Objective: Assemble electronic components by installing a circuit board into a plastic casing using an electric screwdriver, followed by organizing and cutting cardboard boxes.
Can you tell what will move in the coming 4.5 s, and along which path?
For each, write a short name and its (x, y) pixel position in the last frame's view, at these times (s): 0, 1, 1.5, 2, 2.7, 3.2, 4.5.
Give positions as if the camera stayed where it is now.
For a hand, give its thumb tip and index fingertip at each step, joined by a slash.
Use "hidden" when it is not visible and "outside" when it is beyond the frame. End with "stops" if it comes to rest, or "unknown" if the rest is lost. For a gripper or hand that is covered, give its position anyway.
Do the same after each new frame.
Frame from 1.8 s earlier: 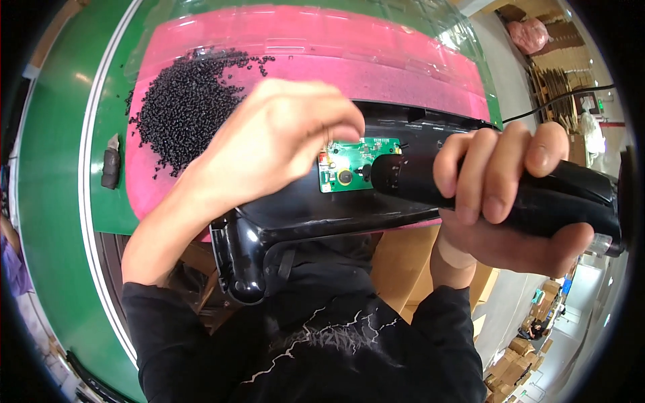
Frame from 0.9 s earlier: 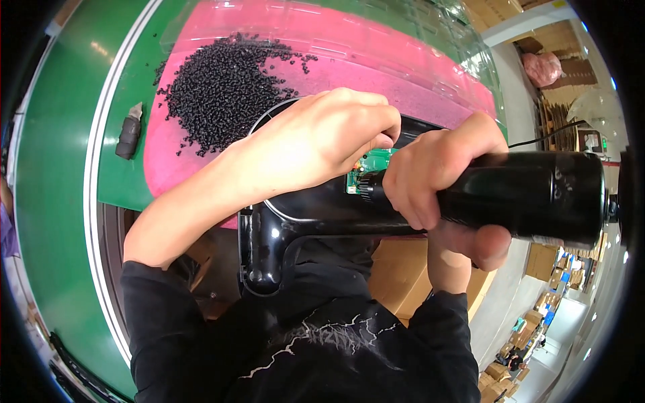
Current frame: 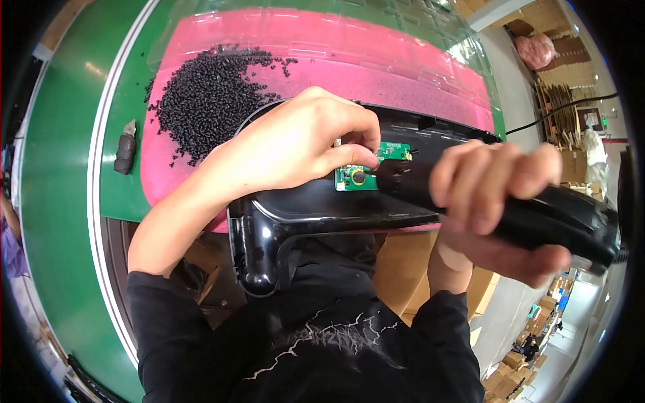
black electric screwdriver: (499, 201) (494, 214) (516, 216) (506, 184) (477, 106) (475, 93) (475, 93)
black plastic casing: (363, 199) (363, 199) (363, 199) (363, 199) (380, 180) (428, 176) (42, 201)
black plastic casing: hidden hidden hidden hidden hidden (494, 298) (455, 280)
left hand: (362, 159)/(361, 144) (358, 188)/(357, 167) (372, 175)/(378, 100) (318, 82)/(326, 52) (310, 122)/(308, 103) (275, 120)/(294, 106) (18, 248)/(22, 236)
right hand: (551, 289)/(526, 180) (553, 307)/(559, 228) (556, 304)/(558, 205) (554, 210)/(508, 153) (522, 107)/(509, 101) (521, 239)/(526, 239) (429, 323)/(433, 322)

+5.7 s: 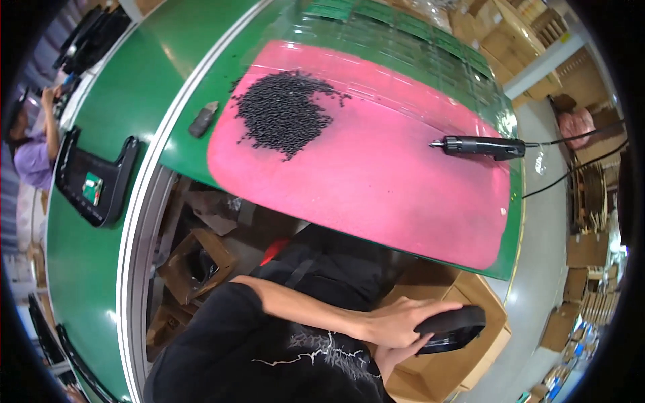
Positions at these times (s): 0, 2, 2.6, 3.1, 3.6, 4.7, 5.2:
black plastic casing: (450, 328) (377, 193) stops
green circuit board: hidden (391, 87) (372, 227) (385, 194) (378, 174) stops
left hand: (424, 330)/(457, 299) (374, 121)/(390, 106) (331, 230)/(361, 223) (335, 199)/(374, 161) (336, 183)/(358, 149) (339, 185)/(358, 149) (323, 93)/(325, 84)
right hand: (436, 325)/(431, 312) (420, 141)/(439, 83) (415, 234)/(417, 226) (407, 237)/(425, 200) (404, 206)/(415, 173) (406, 208)/(417, 170) (506, 152)/(516, 134)

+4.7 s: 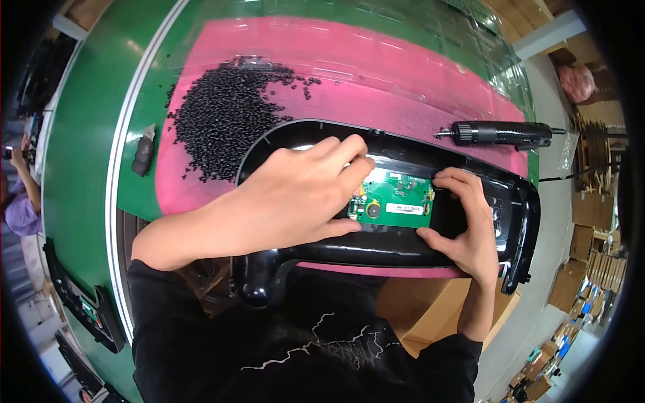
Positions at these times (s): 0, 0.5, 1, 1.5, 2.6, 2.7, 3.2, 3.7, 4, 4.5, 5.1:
black electric screwdriver: (500, 133) (500, 133) (529, 117) (538, 202) (538, 284) (537, 286) (530, 276) (559, 228) (549, 214) (538, 195) (527, 269)
small bunch of black screws: hidden hidden (314, 82) (393, 171) (408, 217) (410, 220) (407, 220) hidden hidden hidden (397, 216)
left hand: (342, 217)/(363, 166) (298, 86)/(300, 71) (303, 91)/(310, 80) (373, 176)/(379, 161) (375, 188)/(386, 168) (376, 188)/(386, 172) (378, 191)/(385, 184) (370, 171)/(377, 160) (355, 192)/(370, 187) (325, 187)/(357, 186) (377, 218)/(398, 191)
right hand: (429, 230)/(442, 183) (538, 144)/(547, 121) (549, 98)/(531, 83) (611, 207)/(585, 154) unknown

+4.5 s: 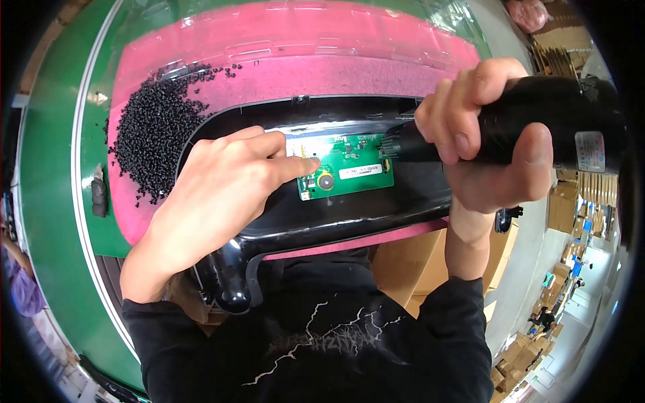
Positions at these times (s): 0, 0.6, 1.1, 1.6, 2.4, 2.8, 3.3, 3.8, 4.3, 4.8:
black electric screwdriver: (504, 126) (504, 212) (502, 212) (487, 200) (458, 125) (451, 107) (481, 219) (464, 211) (446, 226) (463, 208)
green circuit board: (346, 166) (325, 167) stops
small bunch of black screws: hidden (330, 191) (323, 186) (302, 170) hidden hidden (313, 182) hidden hidden hidden
left hand: (270, 173)/(303, 162) (325, 193)/(337, 159) (319, 184)/(327, 146) (298, 161)/(305, 145) (299, 139)/(282, 137) (294, 151)/(289, 142) (314, 175)/(312, 160) (303, 140)/(279, 151) (298, 174)/(293, 159) (302, 176)/(295, 162)

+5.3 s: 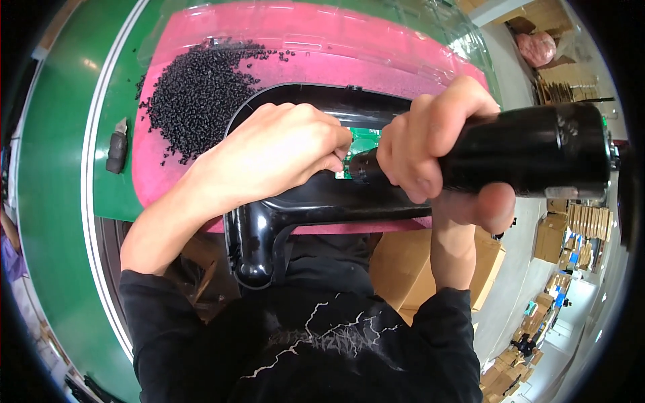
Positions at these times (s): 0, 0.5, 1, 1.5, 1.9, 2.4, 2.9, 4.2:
black electric screwdriver: (484, 156) (480, 170) (502, 187) (470, 182) (495, 180) (507, 207) (504, 193) (503, 218)
small bunch of black screws: hidden hidden (380, 152) (319, 158) (373, 146) (386, 178) (389, 161) (393, 175)
left hand: (335, 163)/(333, 148) (338, 178)/(336, 152) (349, 147)/(372, 122) (354, 84)/(381, 116) (356, 153)/(373, 137) (350, 171)/(367, 164) (333, 145)/(339, 138) (345, 174)/(364, 167)
right hand: (519, 198)/(445, 121) (524, 206)/(451, 123) (593, 269)/(585, 189) (572, 283)/(540, 165) (598, 255)/(583, 181) (590, 289)/(582, 200) (588, 294)/(578, 181) (565, 301)/(571, 237)

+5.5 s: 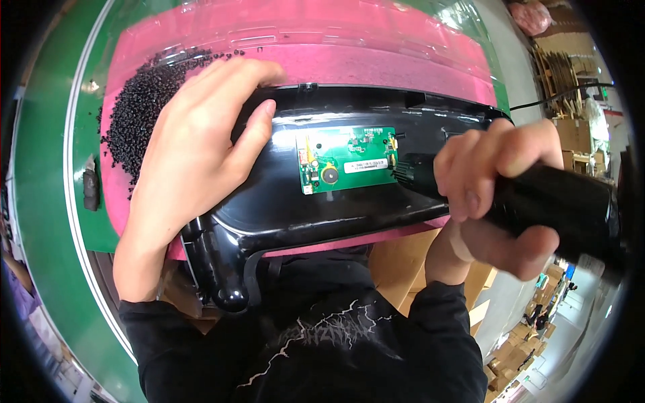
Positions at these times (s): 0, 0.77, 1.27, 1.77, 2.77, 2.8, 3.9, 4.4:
black electric screwdriver: (509, 196) (459, 59) (459, 59) (459, 59) (459, 59) (459, 59) hidden hidden
black plastic casing: (348, 173) (405, 233) (26, 256) (29, 270) hidden hidden (69, 363) (69, 363)
green circuit board: (348, 159) (370, 238) (21, 282) (32, 279) hidden hidden (81, 382) (81, 382)
large open cardboard box: (411, 272) (411, 272) (444, 245) (450, 258) (454, 267) (457, 277) (484, 318) (469, 278)
black taped utility knife: (91, 185) (91, 185) (91, 185) (91, 185) (509, 168) (517, 202) (478, 307) (331, 343)
left hand: (259, 103)/(272, 74) (256, 190)/(266, 169) (48, 300)/(45, 296) (51, 231)/(38, 231) (489, 159)/(494, 140) (503, 195)/(509, 181) (493, 294)/(498, 295) (493, 284)/(503, 285)
right hand: (555, 275)/(515, 155) (524, 251)/(535, 250) (410, 242)/(422, 241) (408, 246)/(416, 247) (440, 283)/(435, 285) (451, 287)/(446, 288) (481, 315)/(482, 308) (326, 341)/(328, 331)

